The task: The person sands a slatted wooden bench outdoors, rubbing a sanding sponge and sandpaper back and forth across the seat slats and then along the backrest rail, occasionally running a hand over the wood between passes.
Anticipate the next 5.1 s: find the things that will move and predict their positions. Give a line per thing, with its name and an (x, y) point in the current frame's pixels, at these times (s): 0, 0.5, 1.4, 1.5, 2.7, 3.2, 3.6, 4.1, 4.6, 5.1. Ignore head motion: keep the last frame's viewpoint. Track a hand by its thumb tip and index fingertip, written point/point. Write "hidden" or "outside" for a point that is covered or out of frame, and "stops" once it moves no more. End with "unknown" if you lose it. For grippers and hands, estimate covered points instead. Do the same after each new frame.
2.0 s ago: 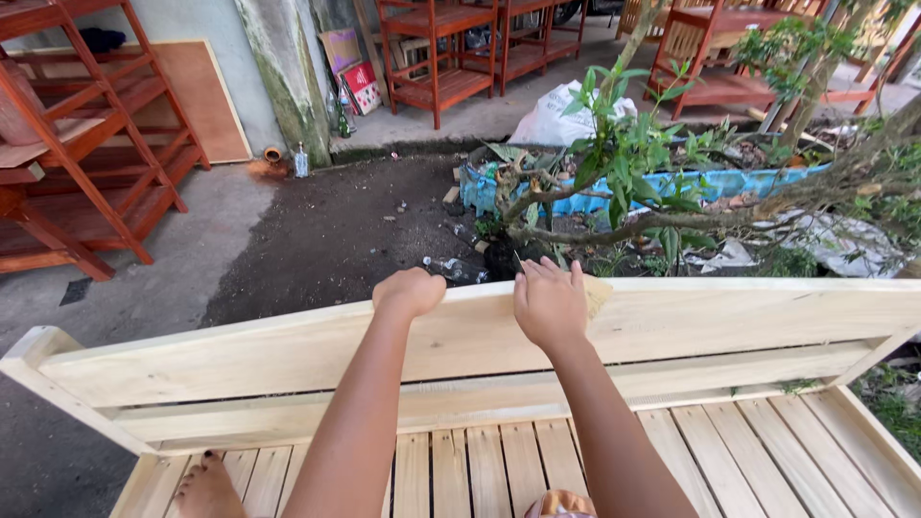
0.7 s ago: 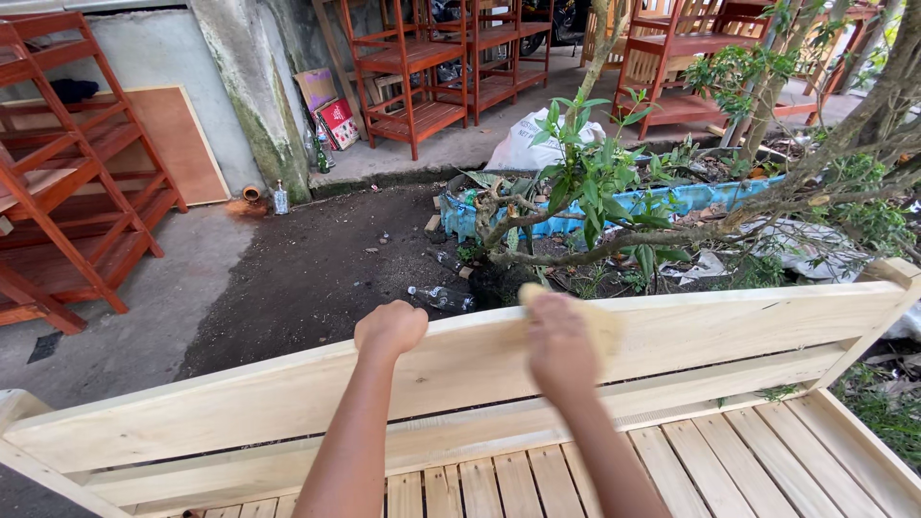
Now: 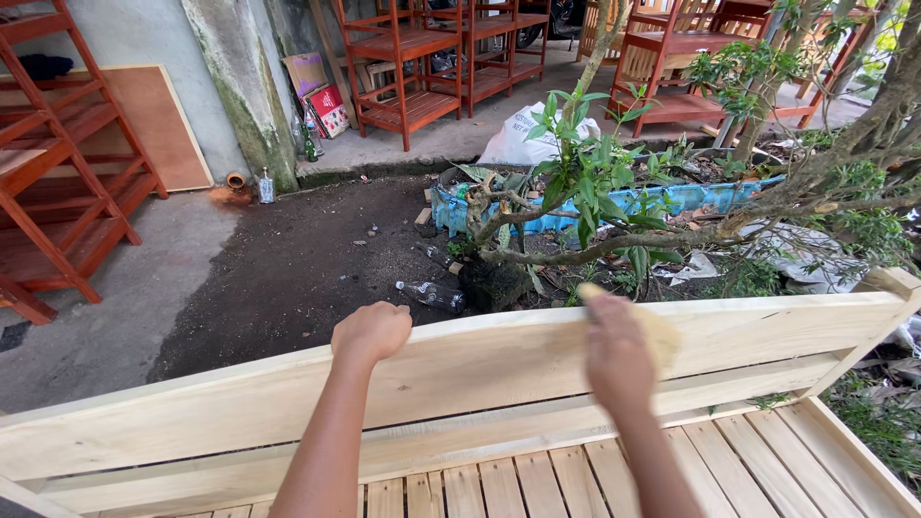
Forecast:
folded sandpaper, black with yellow backing: (640, 331) (639, 318) (709, 316) (732, 321) (588, 325) (621, 319) (713, 313) (405, 271) (188, 307) (290, 332)
left hand: (400, 310)/(395, 320) (396, 316)/(387, 325) (392, 320)/(387, 325) (396, 318)/(387, 325) (389, 323)/(389, 325) (387, 321)/(386, 323) (395, 301)/(397, 300) (348, 250)/(357, 241) (181, 285)/(189, 288) (326, 342)/(316, 301)
right hand: (596, 327)/(593, 294) (609, 325)/(603, 292) (672, 312)/(675, 285) (683, 310)/(687, 285) (540, 328)/(542, 301) (589, 325)/(584, 294) (667, 293)/(670, 275) (435, 233)/(407, 238) (282, 270)/(266, 275) (371, 245)/(374, 253)

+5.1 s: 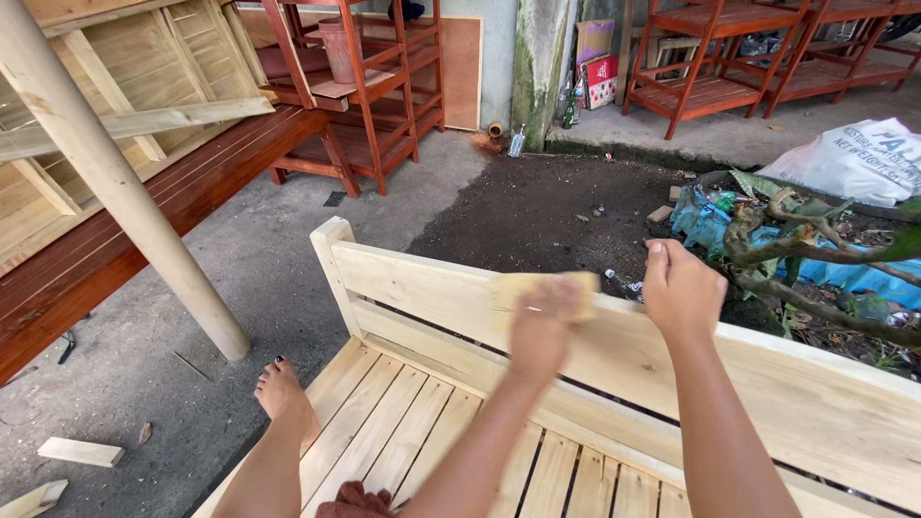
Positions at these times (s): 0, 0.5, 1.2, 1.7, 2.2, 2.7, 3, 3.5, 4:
folded sandpaper, black with yellow backing: (544, 294) (397, 270) (454, 278) (416, 271) (363, 259) (583, 303) (495, 282) (414, 275) (508, 285)
left hand: (571, 317)/(579, 276) (426, 273)/(432, 256) (479, 290)/(487, 270) (444, 280)/(424, 251) (378, 261)/(373, 239) (636, 335)/(641, 304) (523, 301)/(538, 275) (446, 276)/(443, 250) (538, 303)/(546, 280)
right hand: (658, 244)/(652, 251) (662, 255)/(657, 264) (639, 268)/(644, 272) (620, 276)/(634, 275) (620, 286)/(634, 266) (647, 249)/(653, 223) (690, 247)/(681, 219) (645, 248)/(635, 241) (667, 256)/(649, 251)

